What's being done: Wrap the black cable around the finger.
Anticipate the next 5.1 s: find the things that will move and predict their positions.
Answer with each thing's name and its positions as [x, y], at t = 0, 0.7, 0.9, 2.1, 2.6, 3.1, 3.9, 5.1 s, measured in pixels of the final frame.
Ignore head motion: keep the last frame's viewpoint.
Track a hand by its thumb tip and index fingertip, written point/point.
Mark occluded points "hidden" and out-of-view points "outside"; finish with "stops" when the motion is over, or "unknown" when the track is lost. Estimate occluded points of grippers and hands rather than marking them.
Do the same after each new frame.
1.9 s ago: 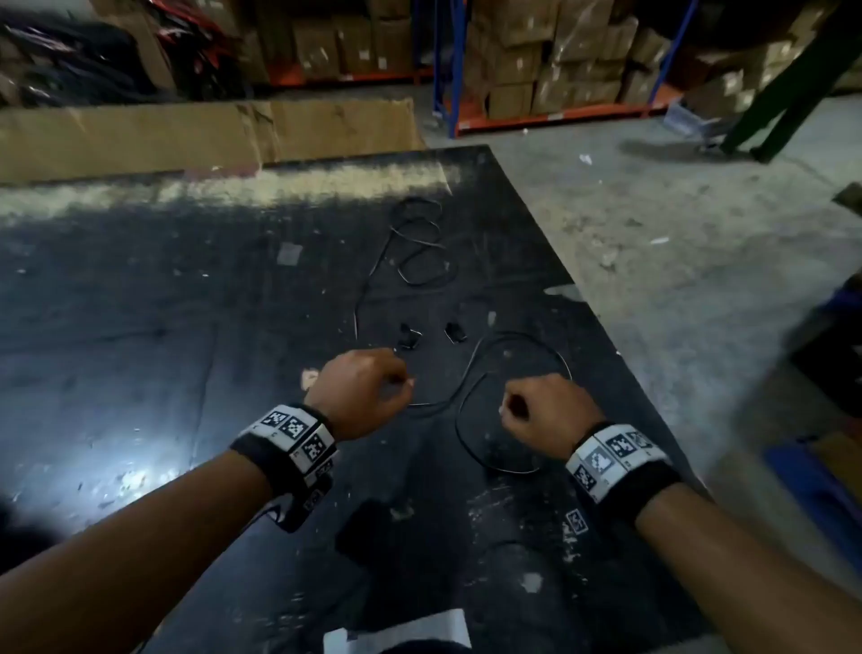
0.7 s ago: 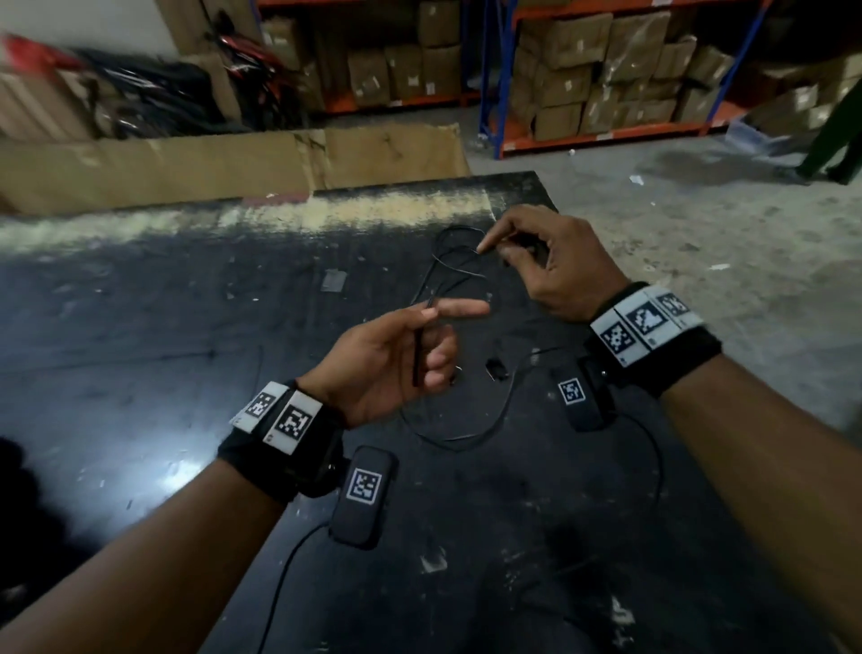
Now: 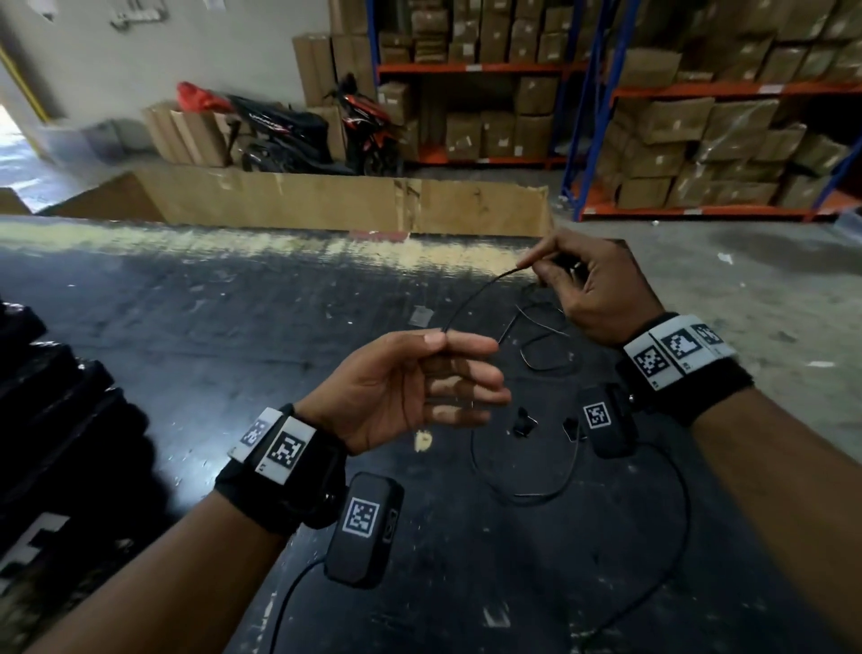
black cable: [478, 324] [458, 341] [470, 308] [414, 295] [357, 201] [363, 264] [327, 196] [308, 217]
left hand: [447, 336]/[495, 343] [302, 188]/[331, 148] [362, 263]/[391, 266] [412, 281]/[437, 297] [308, 112]/[375, 61] [369, 240]/[397, 244] [307, 143]/[353, 122] [299, 178]/[342, 161]
right hand: [540, 261]/[523, 264] [487, 364]/[481, 381] [521, 307]/[517, 320] [443, 260]/[456, 263] [433, 258]/[407, 261] [406, 256]/[414, 271] [376, 290]/[368, 303] [348, 282]/[347, 298]

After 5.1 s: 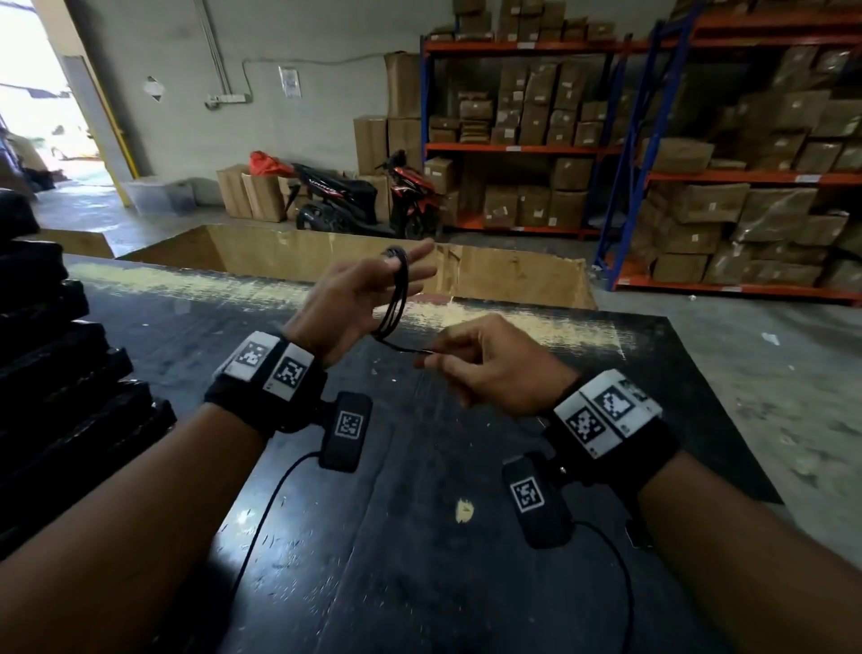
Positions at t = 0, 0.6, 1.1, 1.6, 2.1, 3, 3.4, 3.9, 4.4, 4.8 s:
black cable: [395, 297] [398, 301] [367, 250] [398, 360] [402, 272] [408, 368] [411, 297] [388, 331] [436, 391] [444, 411]
left hand: [395, 266]/[430, 252] [386, 261]/[447, 243] [340, 206]/[380, 176] [404, 329]/[441, 328] [393, 223]/[447, 197] [421, 340]/[449, 348] [404, 252]/[471, 227] [395, 305]/[429, 301] [437, 367]/[481, 373] [461, 388]/[482, 405]
right hand: [428, 358]/[424, 371] [452, 292]/[437, 304] [410, 341]/[394, 358] [429, 297]/[438, 303] [434, 331]/[415, 346] [446, 309]/[453, 304] [445, 320]/[435, 338] [448, 356]/[447, 365] [463, 327]/[460, 324] [461, 337]/[459, 336]

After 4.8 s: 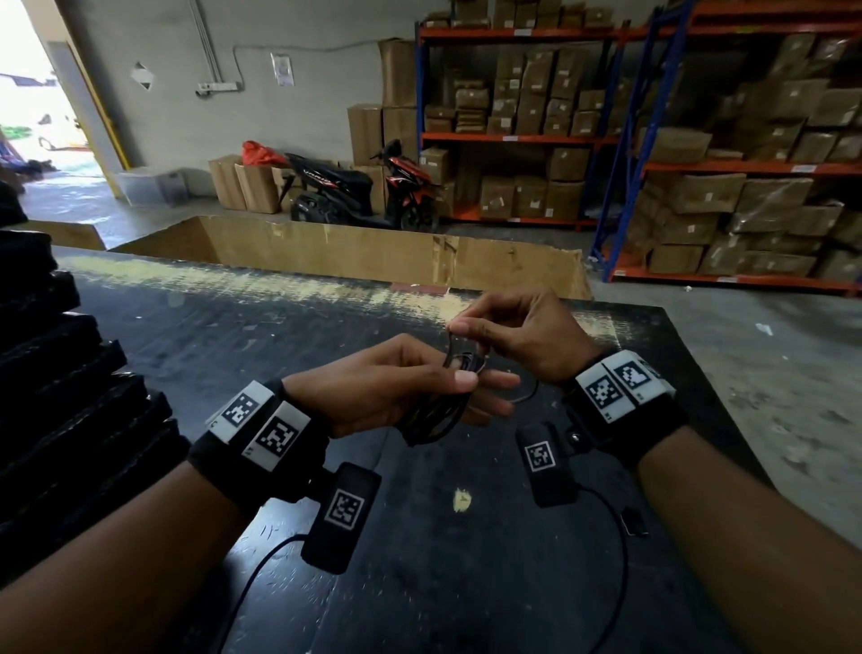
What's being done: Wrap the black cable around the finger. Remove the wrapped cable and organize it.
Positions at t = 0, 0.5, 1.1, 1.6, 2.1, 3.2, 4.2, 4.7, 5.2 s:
black cable: [442, 402] [422, 337] [405, 335] [415, 372] [429, 376] [538, 611] [552, 556] [563, 549] [571, 524]
small black tie strap: [634, 522] [634, 522] [634, 522] [634, 522] [634, 522] [634, 522] [619, 513] [616, 493] [573, 495]
left hand: [459, 378]/[480, 395] [427, 292]/[470, 281] [423, 304]/[441, 313] [446, 338]/[477, 366] [429, 321]/[461, 367] [536, 531]/[529, 571] [547, 501]/[543, 533] [562, 513]/[549, 539] [571, 504]/[555, 524]
right hand: [458, 327]/[456, 326] [457, 370]/[443, 374] [441, 379]/[434, 391] [466, 327]/[455, 318] [467, 344]/[447, 317] [551, 558]/[547, 541] [613, 506]/[621, 507] [603, 484]/[612, 482] [572, 493]/[581, 486]

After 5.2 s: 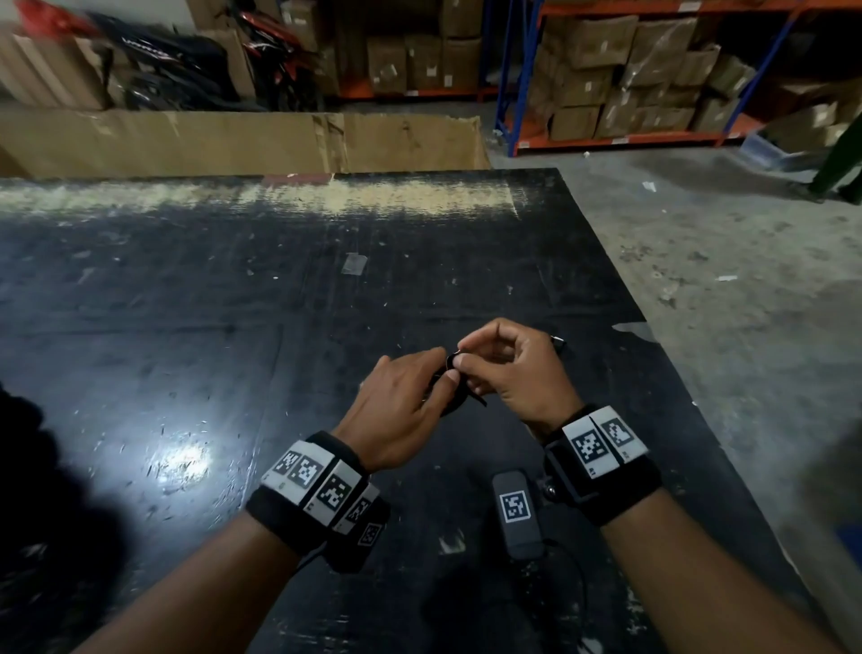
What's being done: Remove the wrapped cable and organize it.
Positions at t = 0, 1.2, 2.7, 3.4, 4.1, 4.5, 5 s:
black cable: [455, 388] [431, 356] [445, 355] [446, 376] [461, 393] [457, 394] [428, 329]
small black tie strap: [455, 360] [469, 338] [436, 302] [460, 337] [469, 340] [465, 340] [380, 287]
left hand: [453, 370]/[440, 392] [412, 328]/[409, 352] [427, 312]/[439, 338] [448, 336]/[442, 360] [455, 342]/[449, 371] [461, 351]/[456, 377] [384, 299]/[388, 325]
right hand: [456, 359]/[465, 350] [485, 338]/[491, 339] [463, 358]/[453, 339] [473, 344]/[471, 338] [476, 339]/[490, 336] [466, 344]/[472, 305] [445, 369]/[444, 352]

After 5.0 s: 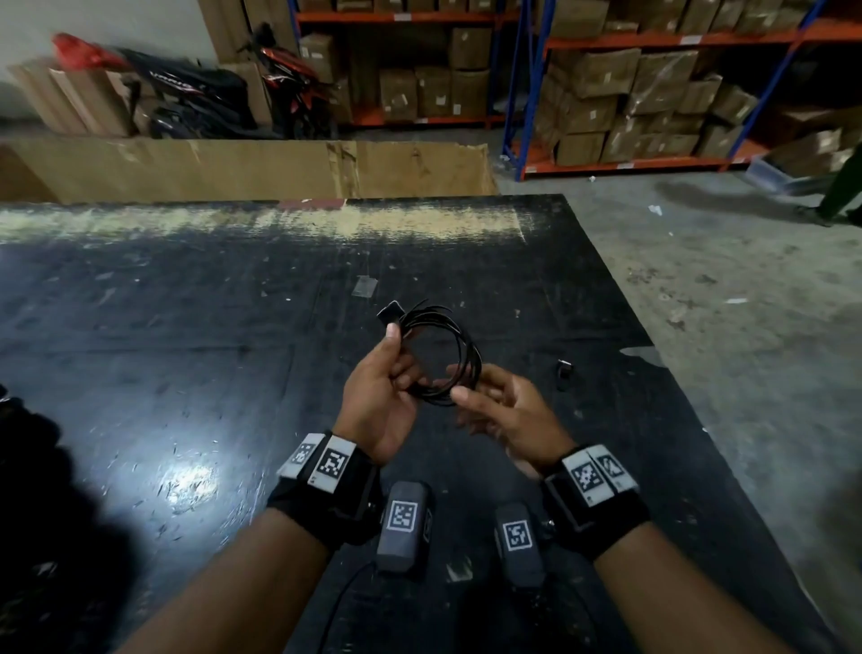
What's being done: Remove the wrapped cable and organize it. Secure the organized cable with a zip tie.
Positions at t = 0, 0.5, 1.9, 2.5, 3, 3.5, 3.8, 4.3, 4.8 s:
black cable: [438, 355] [455, 354] [437, 413] [450, 409] [453, 407] [465, 404] [465, 408] [473, 413] [473, 437]
small black tie strap: [392, 314] [406, 370] [435, 454] [454, 456] [465, 454] [456, 454] [451, 446] [445, 455] [438, 464]
small black tie strap: [563, 369] hidden [528, 363] [493, 407] [451, 403] [460, 366] [463, 369] [480, 386] [491, 397]
left hand: [395, 325]/[399, 350] [413, 377]/[424, 364] [442, 378]/[443, 399] [457, 384]/[465, 393] [420, 369]/[435, 384] [438, 370]/[459, 376] [441, 372]/[459, 383] [460, 391]/[467, 399] [468, 397]/[459, 430]
right hand: [453, 394]/[453, 376] [485, 349]/[479, 336] [526, 379]/[536, 374] [490, 411]/[487, 402] [465, 417]/[464, 405] [471, 416]/[476, 410] [484, 396]/[486, 389] [493, 397]/[495, 386] [493, 403]/[503, 378]

